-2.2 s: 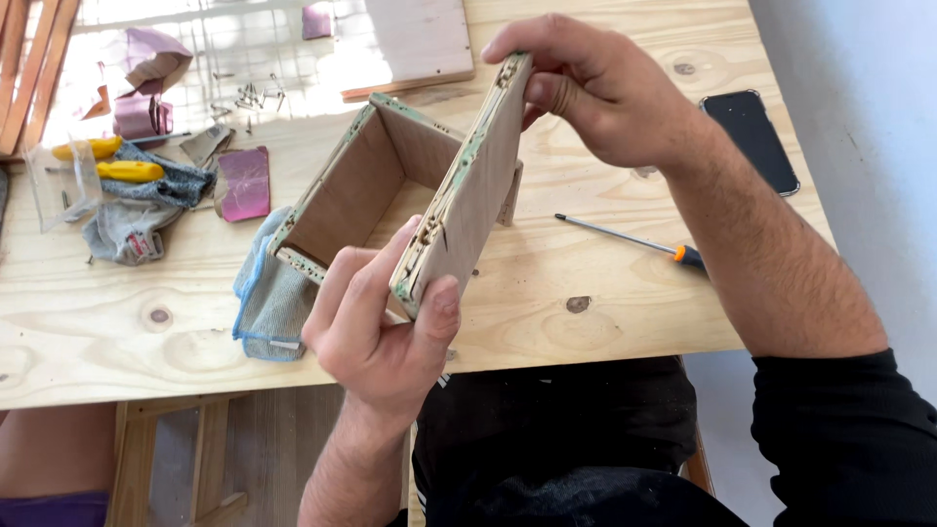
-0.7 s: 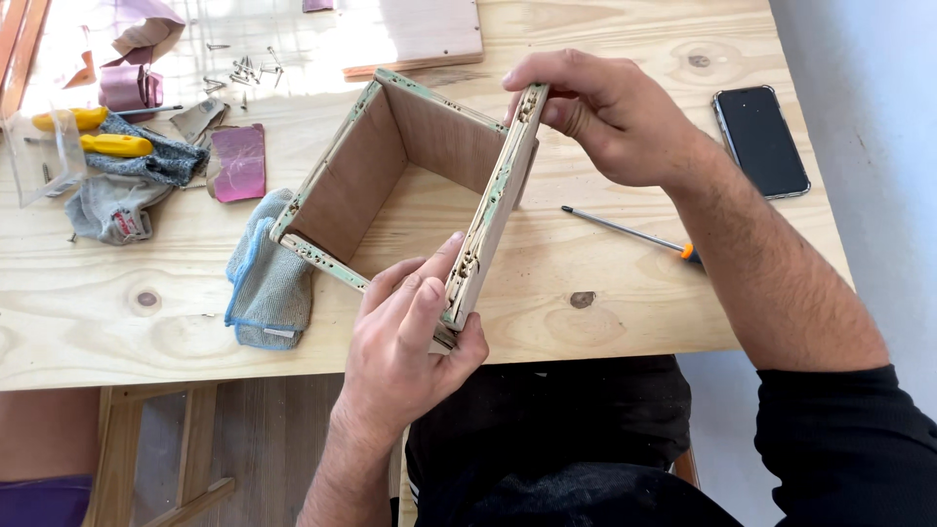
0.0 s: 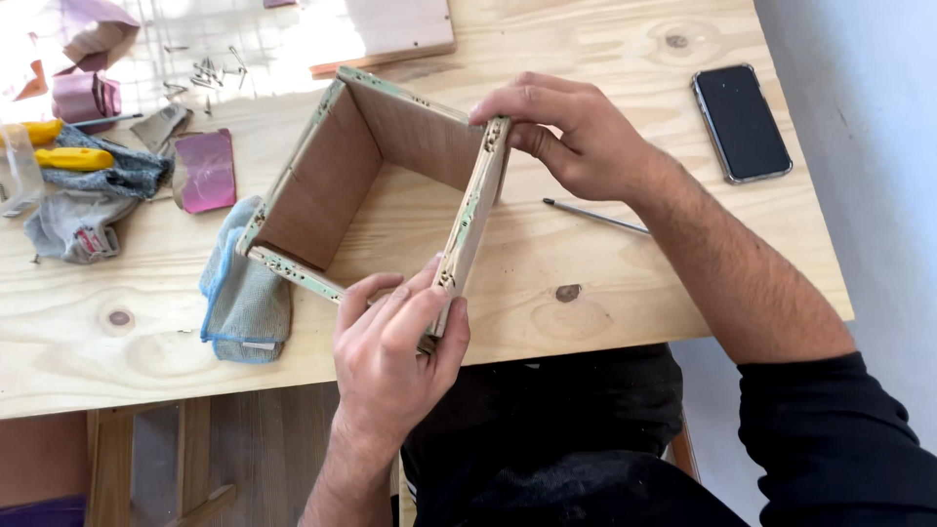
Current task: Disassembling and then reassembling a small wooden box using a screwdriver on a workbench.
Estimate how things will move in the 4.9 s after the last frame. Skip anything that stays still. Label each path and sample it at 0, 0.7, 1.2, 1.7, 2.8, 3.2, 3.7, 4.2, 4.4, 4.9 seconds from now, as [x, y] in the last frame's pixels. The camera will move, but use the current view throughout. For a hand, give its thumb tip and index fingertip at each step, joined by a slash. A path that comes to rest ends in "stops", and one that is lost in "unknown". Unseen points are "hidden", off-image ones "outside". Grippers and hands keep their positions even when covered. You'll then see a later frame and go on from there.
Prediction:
loose plywood side panel: [471, 222] [472, 236] [468, 244] [473, 235] [475, 235] [474, 231] [475, 237] [479, 230] stops
three-sided wooden box frame: [369, 193] [369, 193] [371, 197] [366, 200] [377, 201] [377, 199] [378, 199] [384, 190] stops
left hand: [453, 298]/[447, 306] [454, 300]/[436, 326] [462, 312]/[435, 292] [449, 310]/[464, 264] [452, 304]/[465, 263] [449, 304]/[463, 261] [456, 306]/[465, 263] [461, 298]/[470, 254] stops
right hand: [505, 130]/[475, 121] [504, 158]/[475, 153] [501, 158]/[475, 149] [508, 152]/[474, 150] [507, 144]/[484, 158] [514, 151]/[494, 159] [520, 178]/[505, 187] [519, 172]/[506, 184] [525, 162]/[510, 188] [525, 162]/[514, 186]

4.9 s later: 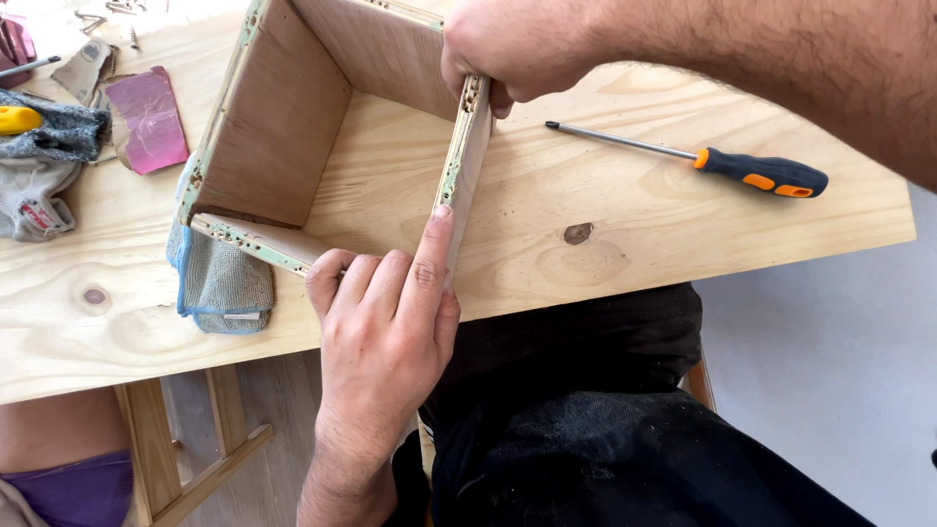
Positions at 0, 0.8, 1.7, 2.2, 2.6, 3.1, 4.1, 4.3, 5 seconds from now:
loose plywood side panel: [461, 176] [464, 185] [463, 185] [462, 188] [458, 178] [383, 173] [390, 215] [386, 217] [386, 205]
three-sided wooden box frame: [334, 135] [338, 142] [338, 142] [337, 146] [337, 144] [295, 161] [376, 225] [374, 222] [377, 212]
left hand: [423, 275]/[442, 212] [441, 271]/[447, 224] [442, 273]/[441, 227] [447, 277]/[442, 229] [440, 282]/[434, 228] [274, 273]/[259, 195] [348, 68]/[379, 3] [359, 53]/[386, 14] [348, 42]/[381, 17]
right hand: [516, 83]/[503, 115] [502, 100]/[504, 98] [483, 128]/[458, 60] [460, 135]/[463, 56] [470, 159]/[488, 10] [485, 98]/[447, 66] [522, 91]/[513, 67] [536, 90]/[522, 71] [534, 80]/[522, 64]

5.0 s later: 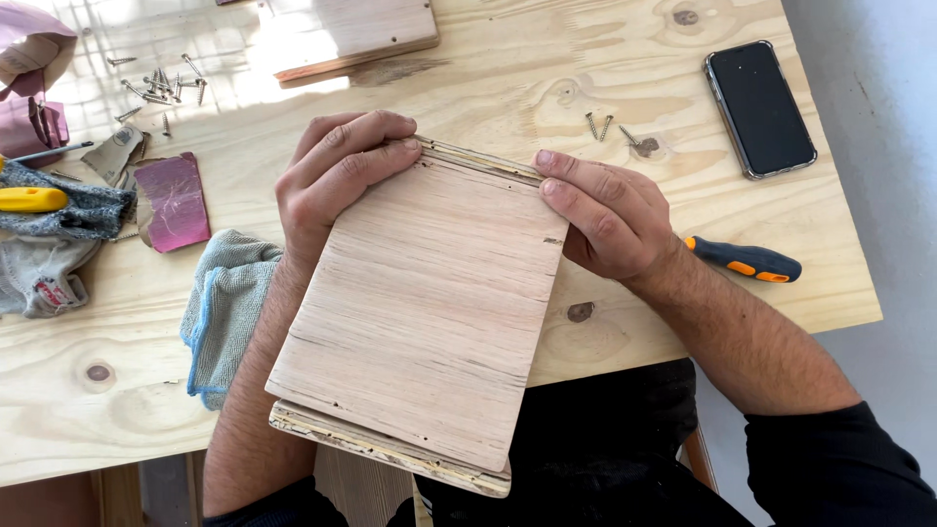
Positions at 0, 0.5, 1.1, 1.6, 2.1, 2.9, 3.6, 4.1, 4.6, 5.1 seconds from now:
loose plywood side panel: [422, 305] [431, 308] [430, 302] [431, 303] [431, 304] [431, 304] [466, 325] [493, 334] [537, 331] [539, 337]
three-sided wooden box frame: [413, 310] [421, 314] [423, 310] [423, 311] [423, 312] [422, 311] [407, 333] [388, 312] [424, 301] [410, 291]
left hand: [402, 176]/[425, 150] [399, 169]/[411, 143] [404, 150]/[396, 137] [396, 145]/[393, 136] [396, 145]/[393, 137] [405, 160]/[391, 119] [423, 169]/[442, 148] [494, 216]/[487, 187] [550, 224]/[519, 203] [560, 448]/[513, 391]
right hand: [551, 195]/[541, 182] [543, 195]/[560, 178] [561, 194]/[565, 198] [563, 196]/[578, 200] [568, 198]/[576, 200] [565, 190]/[560, 193] [579, 236]/[578, 227] [526, 256]/[532, 250] [562, 251]/[551, 211] [561, 264]/[548, 250]

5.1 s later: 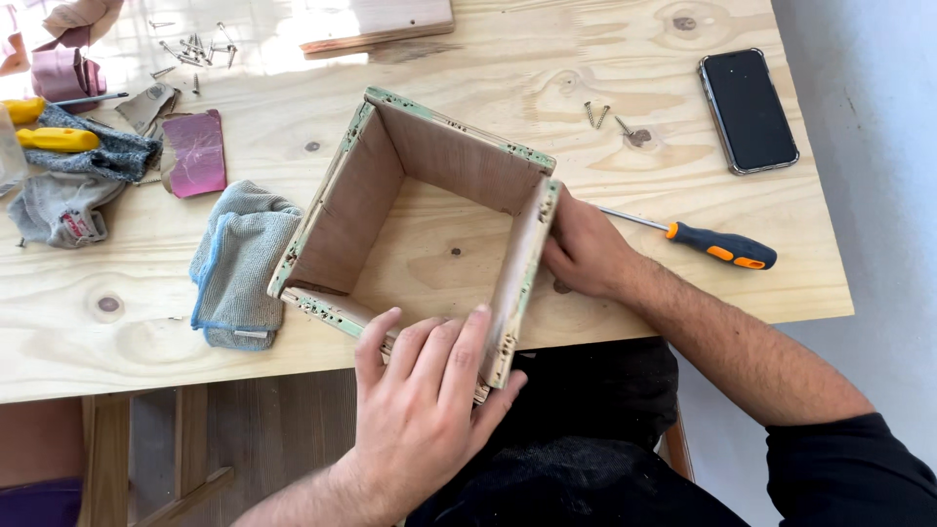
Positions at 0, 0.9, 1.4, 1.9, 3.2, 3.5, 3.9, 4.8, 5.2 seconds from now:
loose plywood side panel: [518, 285] [507, 263] [494, 248] [491, 245] [492, 244] [480, 250] [480, 250] [485, 133] [499, 123]
three-sided wooden box frame: [403, 234] [400, 214] [405, 189] [406, 182] [413, 186] [410, 189] [410, 189] [410, 171] [427, 164]
left hand: [524, 368]/[485, 310] [476, 341]/[472, 298] [441, 326]/[449, 283] [422, 321]/[441, 275] [463, 307]/[424, 253] [104, 400]/[112, 247] [294, 285]/[270, 217] [420, 276]/[353, 230] [378, 258]/[386, 239]
right hand: [547, 230]/[536, 217] [531, 229]/[534, 190] [531, 230]/[535, 192] [529, 228]/[535, 187] [534, 235]/[539, 191] [543, 217]/[554, 155] [619, 186]/[632, 135] [701, 250]/[713, 233] [707, 249]/[717, 234]

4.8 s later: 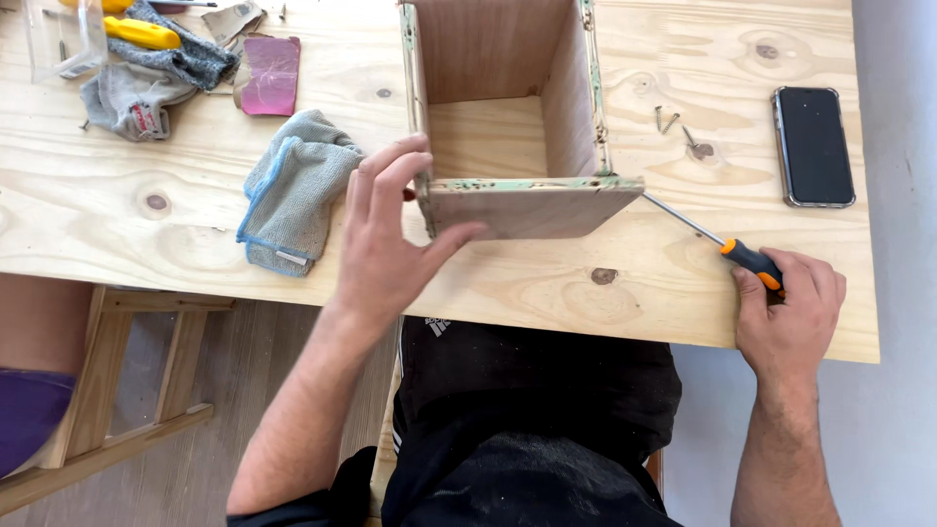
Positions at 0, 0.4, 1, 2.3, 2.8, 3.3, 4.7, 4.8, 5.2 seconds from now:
loose plywood side panel: [575, 97] [593, 88] [557, 53] [472, 74] [464, 79] [466, 79] stops
three-sided wooden box frame: [495, 117] [514, 114] [517, 111] [524, 164] [507, 172] stops
black and orange screwdriver: [722, 243] [728, 240] [740, 233] [741, 286] [727, 295] [719, 306] [732, 320] stops
left hand: [479, 224]/[430, 161] [446, 195]/[458, 178] [560, 190]/[549, 156] [610, 138]/[656, 132] [600, 137]/[615, 148] [606, 134]/[614, 146] [611, 133]/[619, 144] stops
right hand: [742, 269]/[758, 254] [749, 268]/[763, 255] [764, 266]/[779, 253] [761, 317]/[777, 304] [745, 325]/[761, 312] [736, 341]/[742, 322] [742, 363]/[755, 335] [737, 358]/[770, 334] [743, 364]/[712, 372]

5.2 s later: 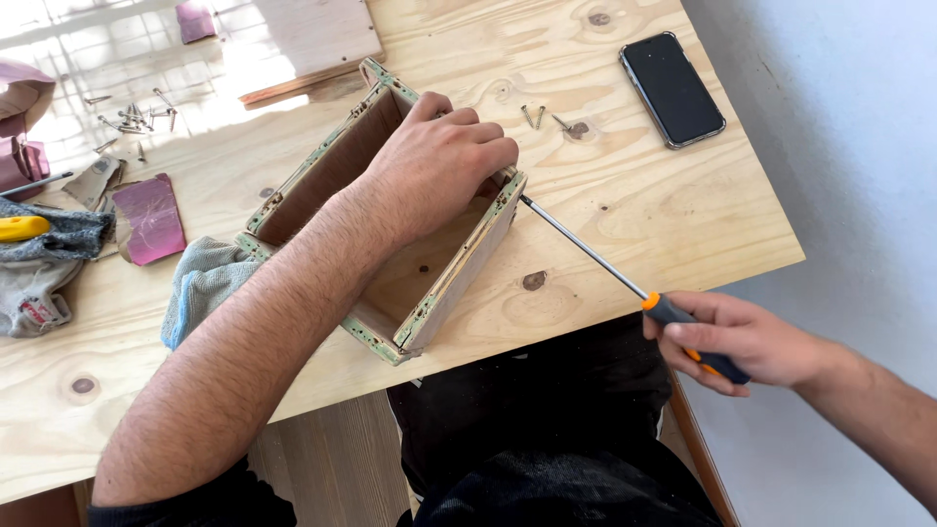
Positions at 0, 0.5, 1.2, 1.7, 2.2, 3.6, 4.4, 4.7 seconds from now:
loose plywood side panel: [328, 162] [324, 165] [324, 168] [324, 169] [320, 166] [320, 166] [317, 159] [301, 154]
three-sided wooden box frame: [401, 230] [398, 230] [397, 230] [396, 232] [395, 228] [395, 226] [394, 217] [384, 203]
black and orange screwdriver: [644, 296] [648, 296] [647, 291] [644, 287] [629, 310] [642, 295] [647, 278] [648, 230]
left hand: [473, 167]/[486, 171] [468, 167]/[485, 172] [466, 164]/[484, 172] [464, 163]/[483, 171] [468, 162]/[482, 170] [468, 162]/[480, 169] [463, 156]/[476, 162] [453, 136]/[464, 142]
right hand: [669, 331]/[650, 345] [677, 349]/[652, 315] [664, 339]/[647, 302] [656, 320]/[664, 294] [660, 359]/[620, 351] [672, 325]/[640, 340] [669, 321]/[650, 290] [677, 261]/[682, 209]

